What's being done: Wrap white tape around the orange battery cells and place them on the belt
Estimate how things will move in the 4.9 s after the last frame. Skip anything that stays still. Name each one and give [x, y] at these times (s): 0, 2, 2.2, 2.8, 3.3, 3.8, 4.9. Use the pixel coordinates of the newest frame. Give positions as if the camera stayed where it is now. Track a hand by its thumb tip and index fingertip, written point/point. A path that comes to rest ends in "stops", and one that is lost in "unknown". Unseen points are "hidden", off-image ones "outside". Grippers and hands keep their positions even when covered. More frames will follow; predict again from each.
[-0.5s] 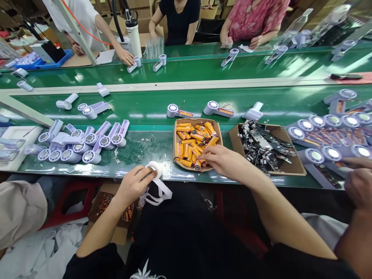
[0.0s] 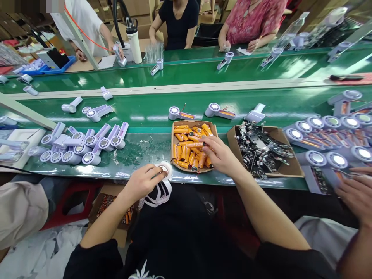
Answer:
small white tape roll: [164, 170] [152, 162] [152, 162] [152, 162] [152, 162] [152, 162] [151, 157]
orange battery cell: [196, 144] [196, 153] [193, 153] [194, 135] [163, 115] [167, 120] [180, 120]
lavender fan housing: [119, 138] [125, 132] [140, 127] [155, 123] [159, 123] [160, 122] [171, 118]
left hand: [159, 175]/[164, 173] [126, 140]/[122, 137] [135, 135]/[137, 130] [154, 126]/[154, 125] [153, 126]/[155, 123] [158, 117]/[158, 118] [151, 166]/[151, 163]
right hand: [204, 147]/[197, 141] [190, 157]/[193, 145] [188, 156]/[191, 147] [184, 136]/[187, 127] [157, 116]/[158, 112] [162, 123]/[161, 119] [172, 163]/[171, 159]

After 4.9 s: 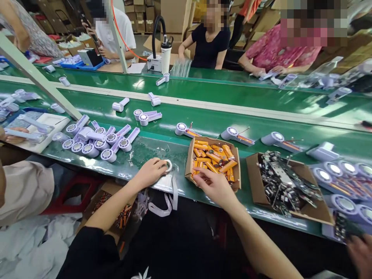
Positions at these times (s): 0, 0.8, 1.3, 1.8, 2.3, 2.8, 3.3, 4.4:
small white tape roll: [167, 165] [180, 181] [187, 184] [189, 185] [190, 186] [190, 191] [194, 186] [161, 169]
orange battery cell: hidden hidden hidden hidden hidden [201, 187] [218, 179] [217, 172]
lavender fan housing: [128, 141] [128, 141] [128, 141] [128, 141] [128, 141] [128, 141] [128, 141] [181, 130]
left hand: [166, 174]/[165, 171] [174, 187]/[179, 185] [181, 189]/[185, 187] [185, 190]/[188, 188] [186, 192]/[189, 189] [186, 197]/[182, 194] [194, 195]/[197, 190] [175, 132]/[176, 131]
right hand: [193, 178]/[190, 172] [201, 171]/[194, 170] [208, 170]/[198, 164] [202, 170]/[200, 167] [204, 153]/[202, 153] [198, 199]/[203, 197] [210, 182]/[210, 173] [210, 174]/[213, 167]

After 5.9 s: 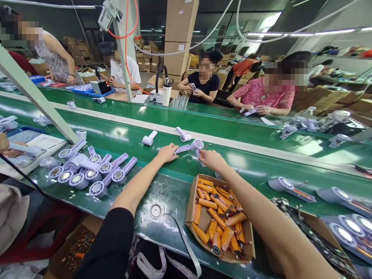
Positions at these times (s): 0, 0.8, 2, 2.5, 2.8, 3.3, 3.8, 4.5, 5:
small white tape roll: [156, 210] [156, 210] [169, 238] [166, 241] [174, 248] [189, 258] [201, 273] outside hidden
orange battery cell: hidden hidden hidden hidden hidden [215, 246] [208, 255] [297, 261] outside
lavender fan housing: [199, 150] [249, 184] stops
lavender fan housing: [182, 149] [186, 133] [179, 186] stops
right hand: [199, 160]/[199, 157] [189, 143]/[185, 136] [188, 276]/outside outside/[206, 276] [216, 231]/[200, 226] [216, 251]/[201, 233] [210, 268]/[195, 241] [293, 266]/[296, 249] outside

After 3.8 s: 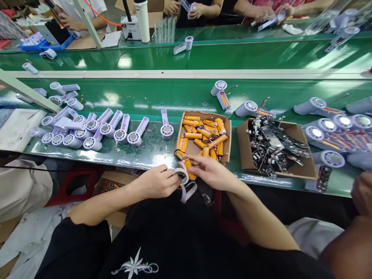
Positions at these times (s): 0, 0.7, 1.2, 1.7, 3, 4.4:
small white tape roll: [181, 176] [167, 190] hidden hidden hidden hidden
orange battery cell: [188, 165] [258, 147] [245, 181] [253, 188] [206, 160] [205, 158]
lavender fan housing: [166, 128] [166, 128] [166, 128] [166, 128] [168, 126] [174, 109]
left hand: [176, 183]/[176, 179] [168, 201]/[168, 196] [161, 174]/[158, 172] unknown
right hand: [187, 171]/[179, 161] [248, 150]/[256, 140] [239, 189]/[246, 177] [251, 186]/[261, 179] [210, 159]/[212, 149] [207, 159]/[209, 149]

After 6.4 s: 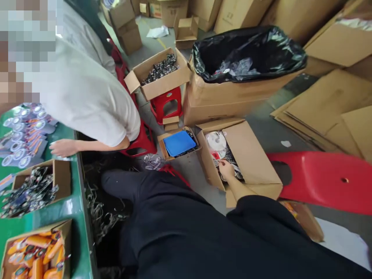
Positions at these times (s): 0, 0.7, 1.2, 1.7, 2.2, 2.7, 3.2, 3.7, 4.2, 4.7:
large white tape roll: [216, 143] [216, 137] [121, 200] [120, 204] [109, 205] [112, 242] [111, 226] [110, 224] [112, 208] [89, 225]
large white tape roll: hidden hidden hidden hidden hidden [121, 237] [122, 216] [153, 160] hidden hidden
clear plastic wrapper: [217, 146] [215, 137] [126, 194] [120, 200] [110, 193] [127, 180] hidden hidden hidden hidden
right hand: [217, 160]/[217, 161] [222, 129]/[222, 130] [140, 188]/[136, 190] [125, 200]/[130, 197] [103, 180]/[114, 182] [115, 162]/[119, 160] [115, 225]/[115, 208] [154, 154]/[151, 150] unknown

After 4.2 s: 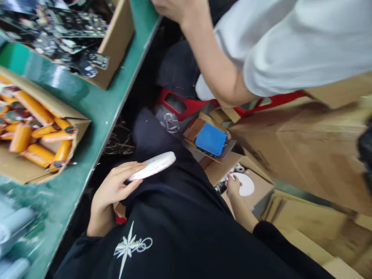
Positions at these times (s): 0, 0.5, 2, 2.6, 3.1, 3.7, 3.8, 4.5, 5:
large white tape roll: [153, 166] [130, 161] [136, 176] [136, 177] [134, 175] [136, 174] [137, 172] [77, 221] [95, 218]
left hand: [140, 181]/[148, 169] [111, 212]/[92, 173] [138, 177]/[139, 175] [139, 178]/[140, 178] [136, 174]/[137, 177] [140, 174]/[140, 176] [140, 173]/[140, 176] [87, 231]/[53, 222] [93, 225]/[86, 205]

